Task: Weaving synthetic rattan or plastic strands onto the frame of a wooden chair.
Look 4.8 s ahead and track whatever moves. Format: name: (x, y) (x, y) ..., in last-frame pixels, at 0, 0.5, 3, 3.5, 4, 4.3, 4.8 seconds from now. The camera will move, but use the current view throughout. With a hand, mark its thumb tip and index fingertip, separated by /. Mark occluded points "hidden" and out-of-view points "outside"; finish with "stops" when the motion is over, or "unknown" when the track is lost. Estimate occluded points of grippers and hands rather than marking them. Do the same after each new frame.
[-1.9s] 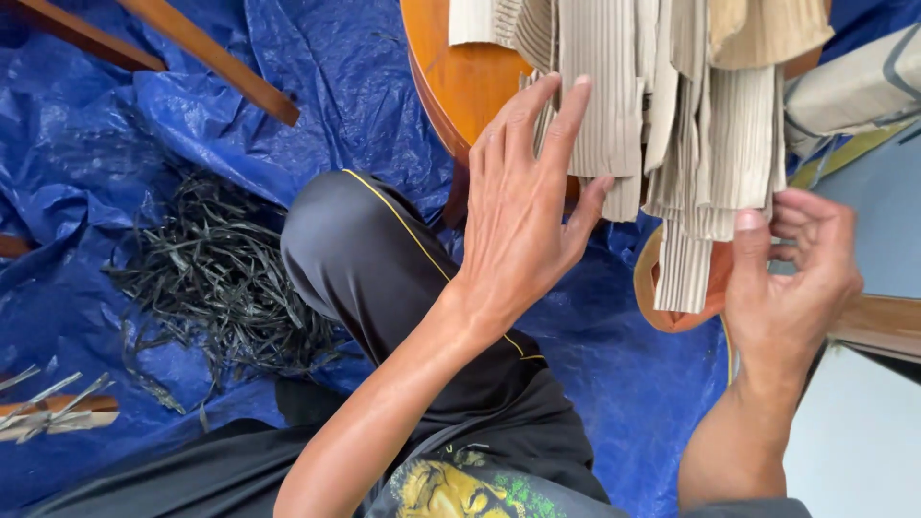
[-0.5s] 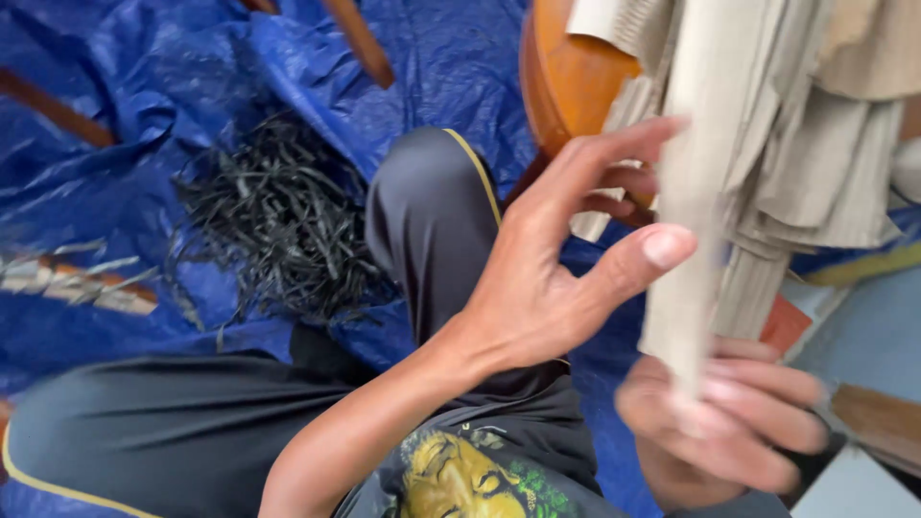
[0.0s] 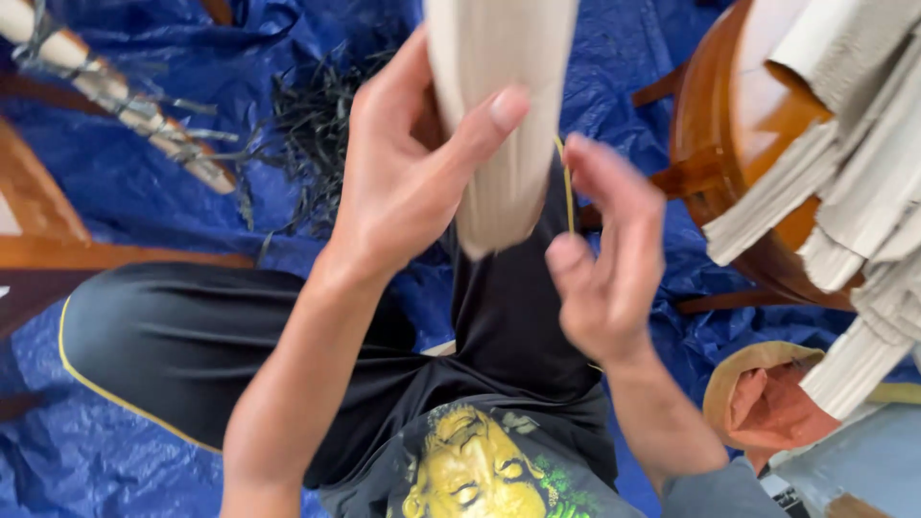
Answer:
corrugated cardboard strip: (501, 101) outside (519, 50) (524, 44) (523, 34) (518, 28) (509, 13)
right hand: (554, 246)/(593, 165) outside (447, 162)/(447, 149) (459, 142)/(460, 136) (451, 155)/(449, 143) (464, 134)/(461, 121) outside

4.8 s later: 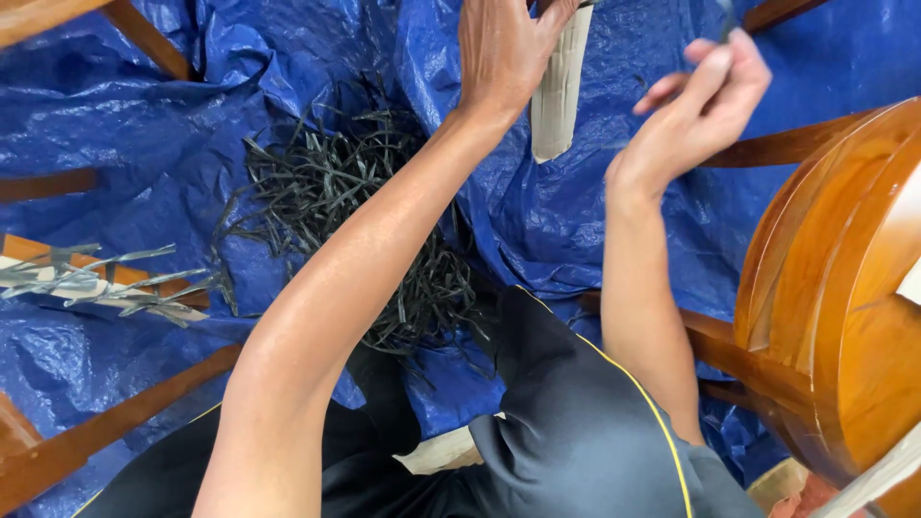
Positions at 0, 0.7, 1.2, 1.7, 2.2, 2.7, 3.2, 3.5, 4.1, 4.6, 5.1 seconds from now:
corrugated cardboard strip: (561, 69) (569, 46) (561, 36) (566, 33) (564, 28) (574, 22) (572, 41) (566, 28) stops
single black plastic strand: (727, 20) hidden hidden hidden outside outside outside outside outside outside outside
right hand: (715, 53)/(717, 39) outside outside outside outside outside outside outside outside outside outside

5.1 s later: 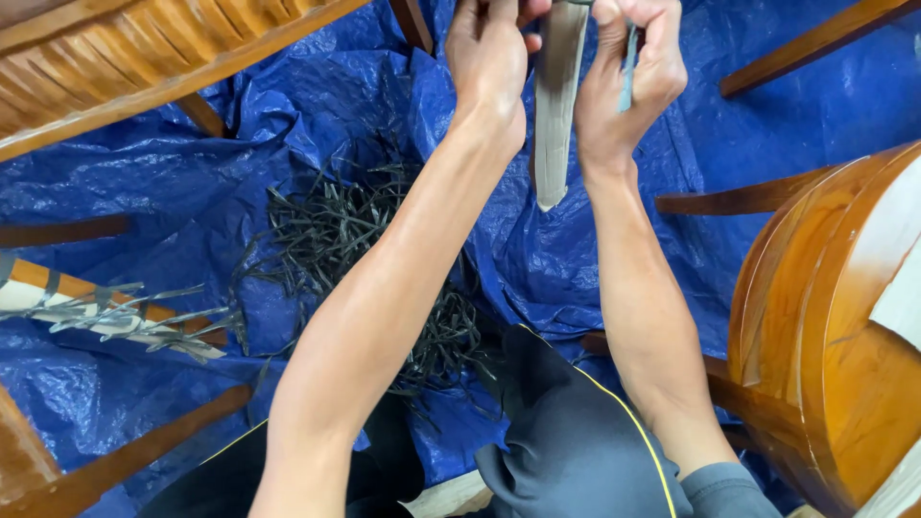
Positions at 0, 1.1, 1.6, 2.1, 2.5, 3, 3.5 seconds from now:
single black plastic strand: (597, 7) hidden (554, 4) (575, 19) (575, 19) (577, 29) hidden
left hand: outside (550, 15)/(538, 5) (534, 3)/outside unknown
right hand: outside/(614, 19) outside outside/(563, 4) outside (584, 2)/(585, 9) (566, 5)/(574, 15) (606, 46)/(607, 55)

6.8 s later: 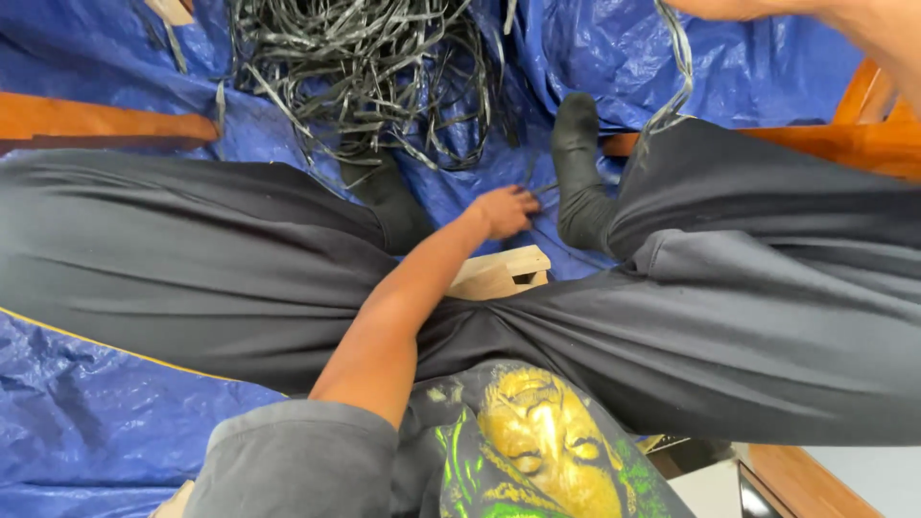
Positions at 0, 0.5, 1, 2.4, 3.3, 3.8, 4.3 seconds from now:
left hand: (514, 227)/(524, 225) (397, 107)/(396, 107) (398, 104)/(400, 86) (395, 56)/(390, 30) outside outside (398, 104)/(399, 92)

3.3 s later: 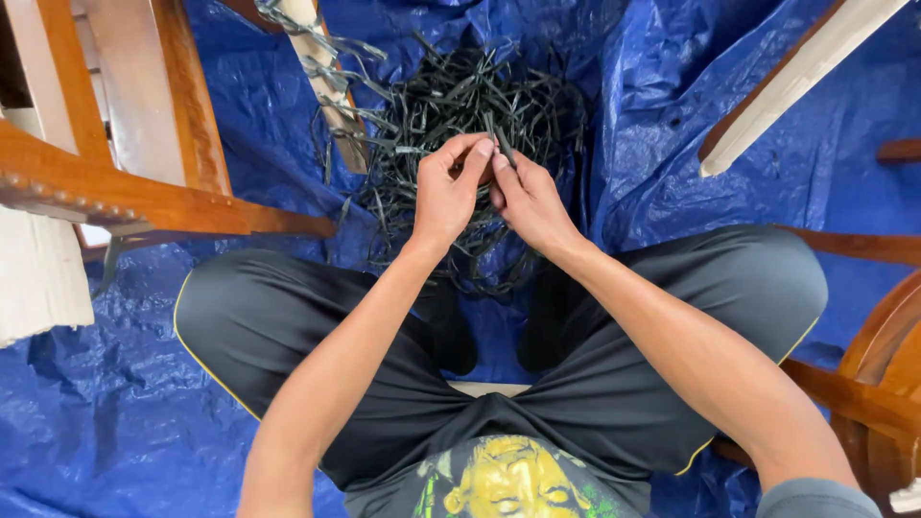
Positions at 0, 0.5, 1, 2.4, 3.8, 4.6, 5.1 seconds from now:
bunch of black plastic strands: (502, 148) (515, 123) (530, 126) (538, 148) (567, 128) (592, 120) (584, 102)
left hand: (485, 141)/(495, 136) (486, 129)/(491, 132) (483, 226)/(486, 218) (512, 167)/(521, 157) (490, 135)/(487, 122) (532, 202)/(537, 204) (532, 146)/(527, 133)
right hand: (499, 155)/(487, 173) (515, 136)/(507, 155) (526, 134)/(518, 156) (546, 147)/(544, 148) (553, 129)/(545, 159) (595, 88)/(561, 109) (572, 93)/(550, 126)

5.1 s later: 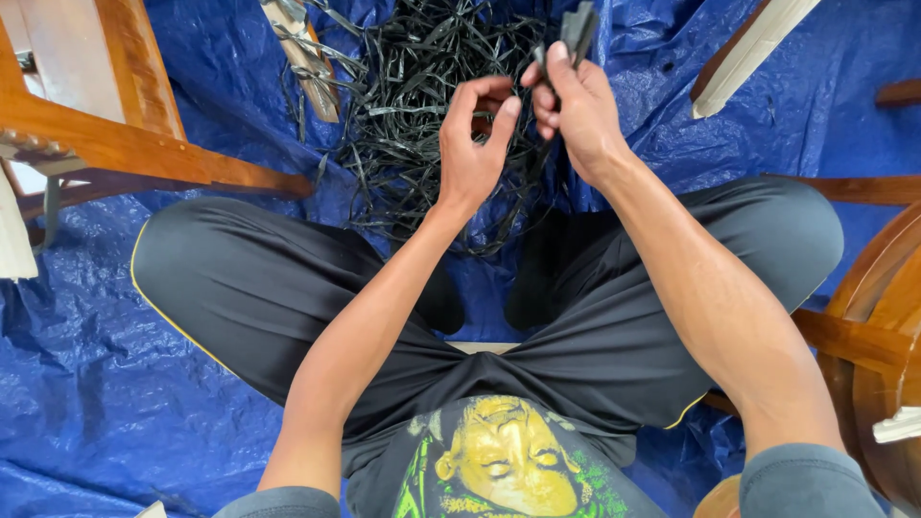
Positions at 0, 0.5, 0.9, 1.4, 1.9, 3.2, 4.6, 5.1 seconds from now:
bunch of black plastic strands: (570, 55) (531, 75) (527, 80) (521, 91) (503, 98) (544, 81) (573, 84) (593, 88)
left hand: (515, 104)/(510, 90) (505, 82)/(507, 69) (500, 79)/(506, 50) (499, 80)/(506, 73) (507, 93)/(513, 61) (470, 208)/(467, 186) (514, 137)/(518, 125) (498, 159)/(503, 146)
right hand: (556, 45)/(534, 83) (519, 72)/(512, 114) (514, 81)/(502, 130) (505, 96)/(498, 145) (494, 111)/(492, 158) (545, 82)/(538, 102) (564, 52)/(549, 77) (602, 34)/(576, 67)

